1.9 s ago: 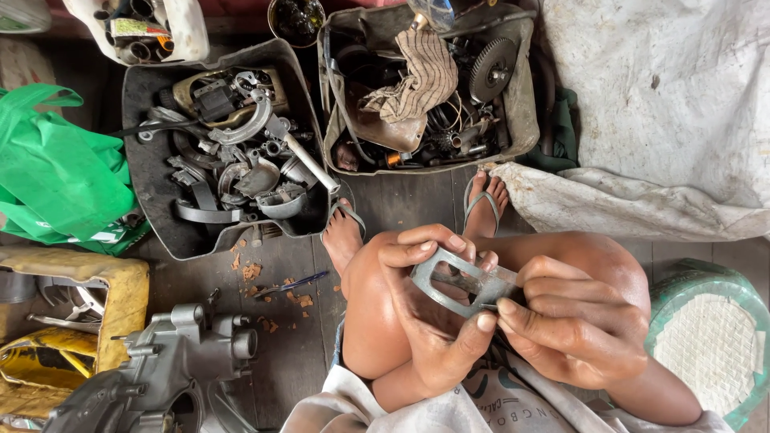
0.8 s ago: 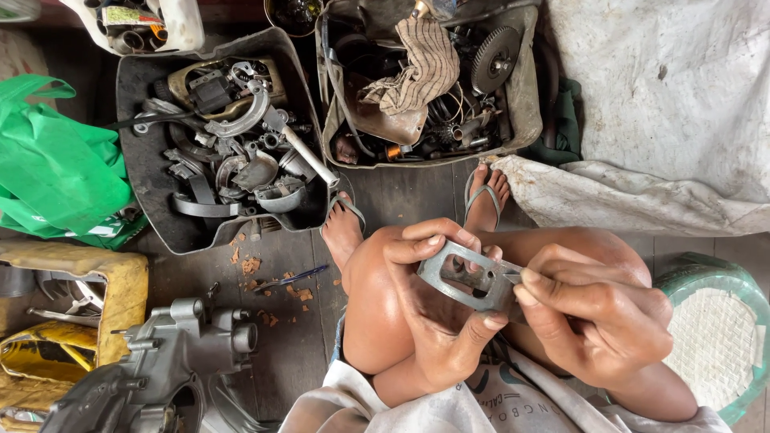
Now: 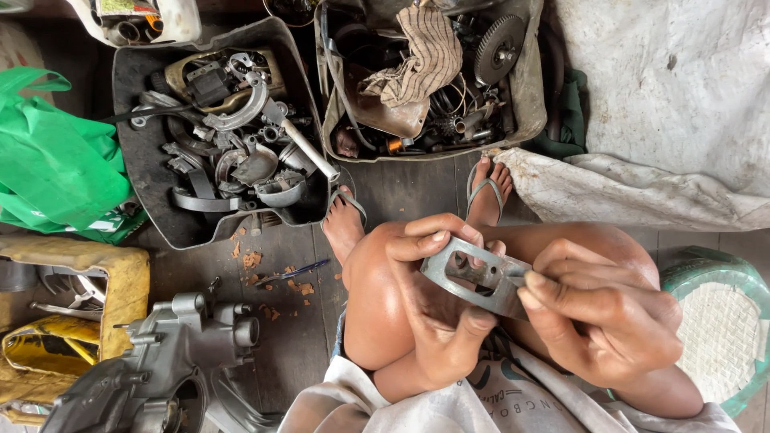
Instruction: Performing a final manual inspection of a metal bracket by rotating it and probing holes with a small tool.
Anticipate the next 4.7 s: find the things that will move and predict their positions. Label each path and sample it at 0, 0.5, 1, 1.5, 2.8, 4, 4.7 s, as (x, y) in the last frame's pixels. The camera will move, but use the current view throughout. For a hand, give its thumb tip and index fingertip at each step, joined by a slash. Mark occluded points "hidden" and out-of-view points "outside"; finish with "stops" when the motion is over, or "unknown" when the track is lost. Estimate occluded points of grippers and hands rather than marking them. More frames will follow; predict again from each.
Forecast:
small metal blade: (516, 279) (515, 281) (519, 285) (525, 290) (518, 290) (520, 295) (522, 282)
left hand: (488, 311)/(442, 241) (495, 308)/(441, 242) (502, 309)/(447, 245) (496, 312)/(450, 243) (506, 311)/(445, 245) (505, 307)/(445, 242) (509, 304)/(444, 241)
right hand: (523, 293)/(536, 290) (521, 294)/(535, 289) (526, 300)/(540, 297) (536, 305)/(553, 304) (527, 302)/(540, 295) (529, 308)/(540, 306) (529, 291)/(542, 286)

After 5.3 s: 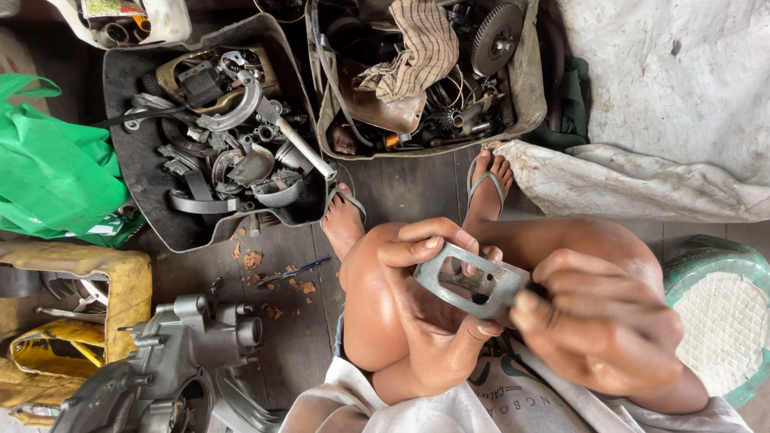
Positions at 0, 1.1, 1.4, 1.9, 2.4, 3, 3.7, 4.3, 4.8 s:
U-shaped slotted metal bracket: (473, 284) (479, 286) (478, 288) (488, 324) (491, 329) (493, 323) (486, 293) (485, 286) (489, 285)
small metal blade: hidden (505, 327) (529, 340) (571, 362) (580, 360) (563, 344) (534, 290) (529, 275) (529, 289)
left hand: (498, 317)/(432, 245) (494, 324)/(436, 248) (493, 328)/(431, 249) (483, 364)/(425, 273) (485, 366)/(432, 270) (485, 364)/(428, 273) (503, 337)/(428, 262) (476, 317)/(427, 273) (464, 322)/(420, 270)
right hand: (518, 307)/(531, 323) (515, 339)/(524, 338) (524, 312)/(543, 329) (588, 371)/(575, 363) (598, 371)/(593, 357) (580, 357)/(566, 345) (542, 303)/(563, 294) (533, 287)/(557, 282) (537, 300)/(559, 303)

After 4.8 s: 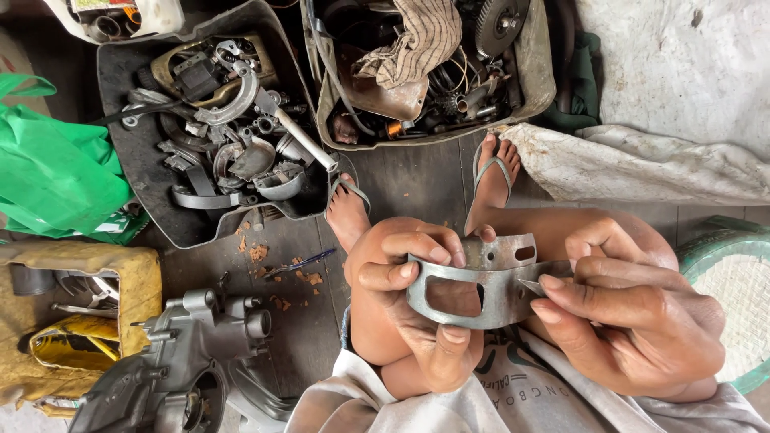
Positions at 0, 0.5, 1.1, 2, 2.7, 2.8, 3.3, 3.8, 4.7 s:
U-shaped slotted metal bracket: (487, 286) (487, 290) (558, 271) (552, 256) (567, 234) (569, 241) (567, 221) (544, 205) (553, 207)
small metal blade: (532, 286) (559, 273) (639, 249) (592, 258) (596, 317) (591, 313) (571, 272) (563, 227) (582, 239)
left hand: (460, 325)/(414, 272) (455, 331)/(409, 275) (533, 335)/(481, 245) (570, 354)/(512, 310) (588, 314)/(553, 270) (603, 317)/(558, 277) (591, 285)/(540, 249) (567, 267)/(541, 230) (577, 284)/(559, 259)
right hand: (541, 297)/(564, 301) (577, 288)/(591, 287) (663, 263)/(667, 241) (594, 288)/(603, 268) (606, 332)/(624, 325) (599, 329)/(613, 318) (578, 279)/(595, 278) (568, 238)/(581, 232) (589, 250)/(598, 242)

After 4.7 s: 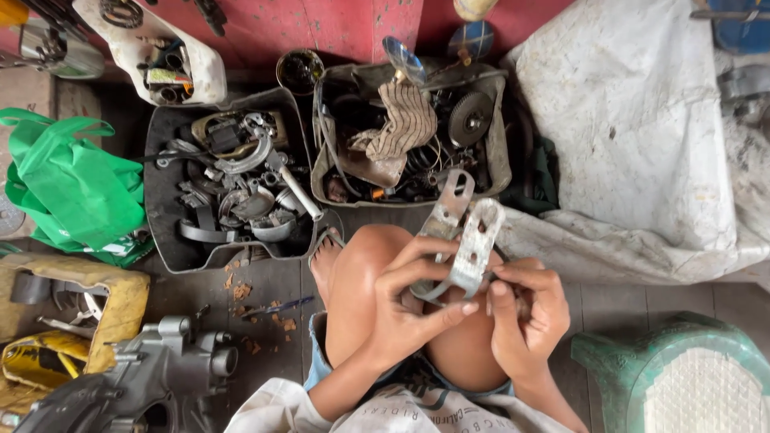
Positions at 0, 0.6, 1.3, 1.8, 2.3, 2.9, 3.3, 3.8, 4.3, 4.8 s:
U-shaped slotted metal bracket: (457, 241) (457, 250) (451, 241) (451, 244) (443, 242) (442, 242) (443, 239) (438, 239) stops
small metal blade: (490, 274) (497, 282) (487, 284) (480, 298) (473, 299) (476, 284) (477, 279) (470, 275) (470, 285) (470, 275)
left hand: (473, 308)/(461, 285) (483, 316)/(473, 290) (468, 312)/(461, 288) (470, 317)/(464, 303) (463, 311)/(459, 298) stops
right hand: (495, 285)/(502, 278) (503, 273)/(515, 276) (493, 278)/(504, 280) (488, 287)/(495, 292) (502, 290)/(490, 290) (496, 271)/(492, 279) (493, 273)/(490, 275) (499, 257)/(479, 271) (496, 266)/(477, 282) (499, 259)/(480, 276)

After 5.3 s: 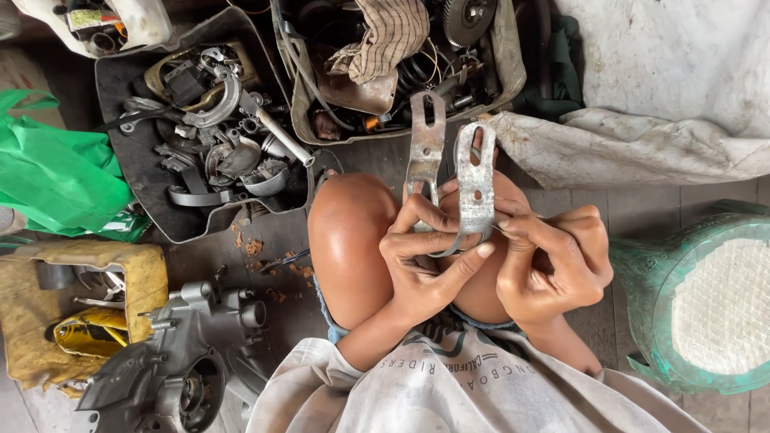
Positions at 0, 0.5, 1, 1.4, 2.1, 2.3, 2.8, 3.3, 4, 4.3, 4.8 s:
U-shaped slotted metal bracket: (452, 184) (450, 185) (451, 183) (449, 179) (449, 179) (446, 170) (446, 163) (453, 149) (452, 154) (453, 153) (461, 164)
small metal blade: (496, 227) (493, 228) (493, 218) (490, 228) (492, 223) (487, 211) (487, 209) (489, 189) (492, 195) (493, 195) (505, 222)
left hand: (492, 247)/(479, 240) (491, 248)/(478, 235) (492, 243)/(480, 233) (489, 236)/(478, 229) (491, 234)/(482, 228) (482, 232)/(480, 221) (483, 222)/(481, 211) (490, 203)/(488, 191) (493, 211)/(489, 197) (495, 211)/(490, 197) (503, 236)/(492, 226)
right hand: (523, 205)/(506, 221) (521, 202)/(504, 222) (526, 197)/(501, 216) (528, 202)/(500, 222) (527, 195)/(502, 217) (511, 207)/(504, 206) (510, 204)/(502, 207) (511, 185)/(505, 184) (511, 192)/(506, 192) (513, 193)/(508, 193) (548, 193)/(522, 216)

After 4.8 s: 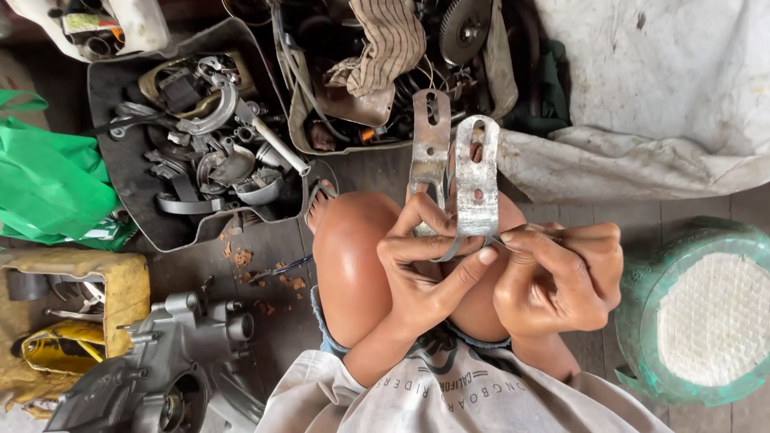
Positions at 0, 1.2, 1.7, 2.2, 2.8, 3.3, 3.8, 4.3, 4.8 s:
U-shaped slotted metal bracket: (455, 183) (451, 188) (451, 190) (448, 190) (451, 193) (447, 194) (451, 194) (445, 193) (449, 203)
small metal blade: (497, 238) (491, 228) (487, 248) (485, 238) (490, 231) (484, 245) (489, 231) (484, 252) (540, 264)
left hand: (496, 252)/(485, 242) (491, 260)/(479, 254) (487, 262)/(475, 257) (485, 261)/(472, 258) (486, 262)/(474, 255) (484, 261)/(472, 257) (486, 260)/(474, 252) (473, 258)/(464, 258) (471, 283)/(447, 284)
right hand: (537, 210)/(514, 233) (534, 204)/(505, 223) (529, 223)/(499, 244) (525, 215)/(498, 236) (531, 208)/(501, 228) (520, 222)/(496, 242) (529, 209)/(500, 230) (521, 228)/(499, 251) (566, 244)/(557, 257)

